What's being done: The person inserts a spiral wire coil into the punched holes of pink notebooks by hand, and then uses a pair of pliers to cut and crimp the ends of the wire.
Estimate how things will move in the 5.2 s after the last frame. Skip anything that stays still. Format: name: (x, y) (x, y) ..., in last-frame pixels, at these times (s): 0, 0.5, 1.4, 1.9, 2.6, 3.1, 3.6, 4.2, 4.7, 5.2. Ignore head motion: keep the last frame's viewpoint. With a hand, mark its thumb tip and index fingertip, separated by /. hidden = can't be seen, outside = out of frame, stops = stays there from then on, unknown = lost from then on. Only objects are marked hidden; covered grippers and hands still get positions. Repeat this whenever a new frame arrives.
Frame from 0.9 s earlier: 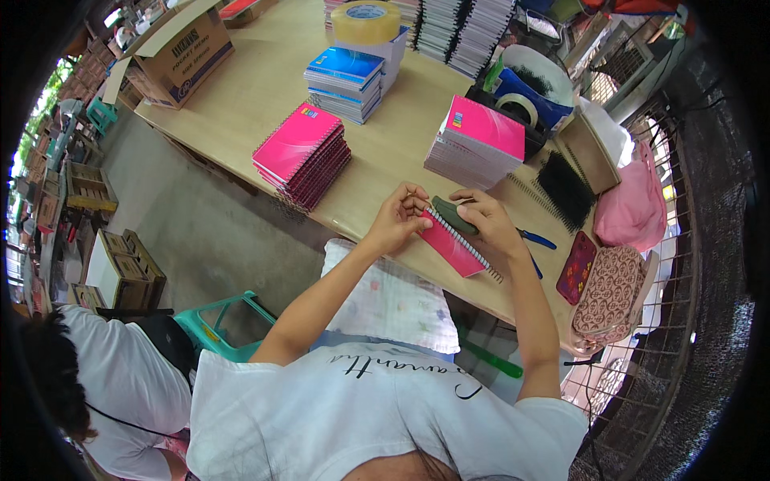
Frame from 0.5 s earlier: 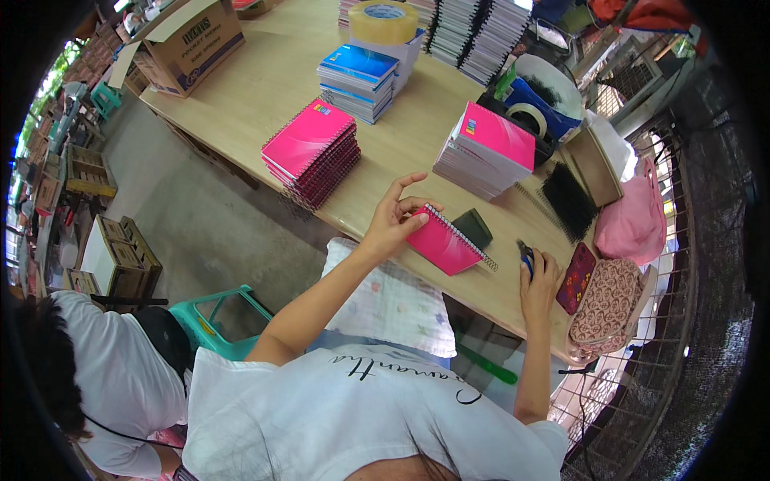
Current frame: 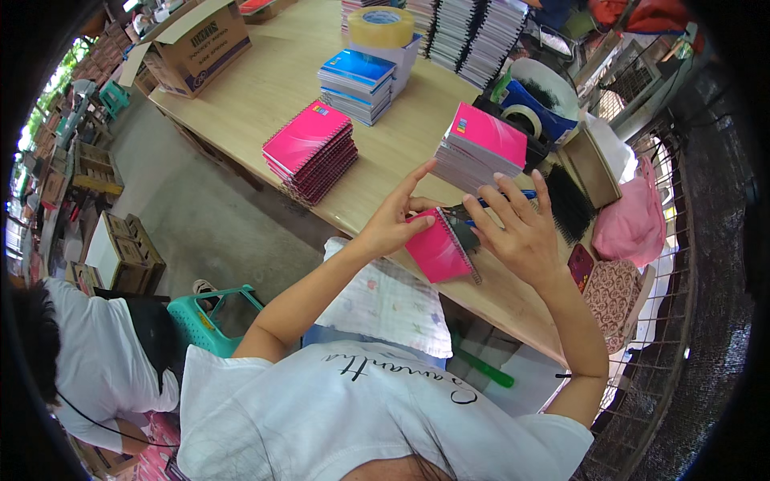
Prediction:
pink spiral notebook: (437, 248) (368, 137) (304, 135) stops
pink spiral notebook: (490, 133) (490, 133) (490, 133) (443, 168) (426, 234) (424, 235) (428, 239) (442, 246) (441, 245) (445, 250)
black spiral wire coil: hidden hidden (529, 199) (545, 204) (478, 252) (468, 249) (475, 257) (476, 278) (471, 258) (457, 249)
blue-handled pliers: (484, 207) (537, 227) (534, 256) stops
dark green rubber pad: (463, 228) (463, 228) (463, 228) (463, 228) (463, 228) (463, 228) (489, 230) (469, 244) (474, 227) (444, 219)
left hand: (433, 222)/(432, 161) (327, 145)/(324, 114) (463, 110)/(447, 91) (390, 153)/(425, 121) (420, 226)/(414, 216) (418, 228)/(412, 218) (435, 241)/(418, 219) (447, 250)/(428, 217) (426, 231)/(418, 200) (423, 225)/(417, 192)
right hand: (482, 229)/(474, 200) (528, 234)/(535, 219) (534, 212)/(547, 201) (548, 212)/(551, 192) (465, 250)/(465, 237) (460, 251)/(462, 236) (484, 237)/(495, 219) (489, 230)/(472, 228) (470, 222)/(461, 226) (455, 211)/(450, 213)

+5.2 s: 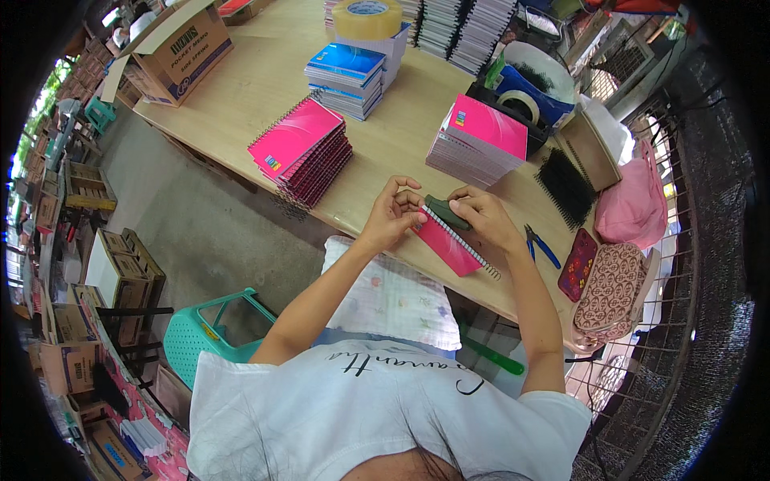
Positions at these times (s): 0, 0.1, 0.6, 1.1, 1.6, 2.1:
blue-handled pliers: (538, 244) (538, 244) (513, 224) (483, 223) (495, 237) (490, 227)
left hand: (425, 220)/(416, 186) (422, 219)/(413, 183) (432, 216)/(417, 168) (435, 218)/(423, 163) (432, 220)/(423, 174) (431, 219)/(422, 171)
right hand: (457, 204)/(451, 205) (465, 208)/(463, 199) (510, 235)/(520, 209) (478, 227)/(473, 205) (492, 238)/(496, 206) (486, 238)/(490, 216)

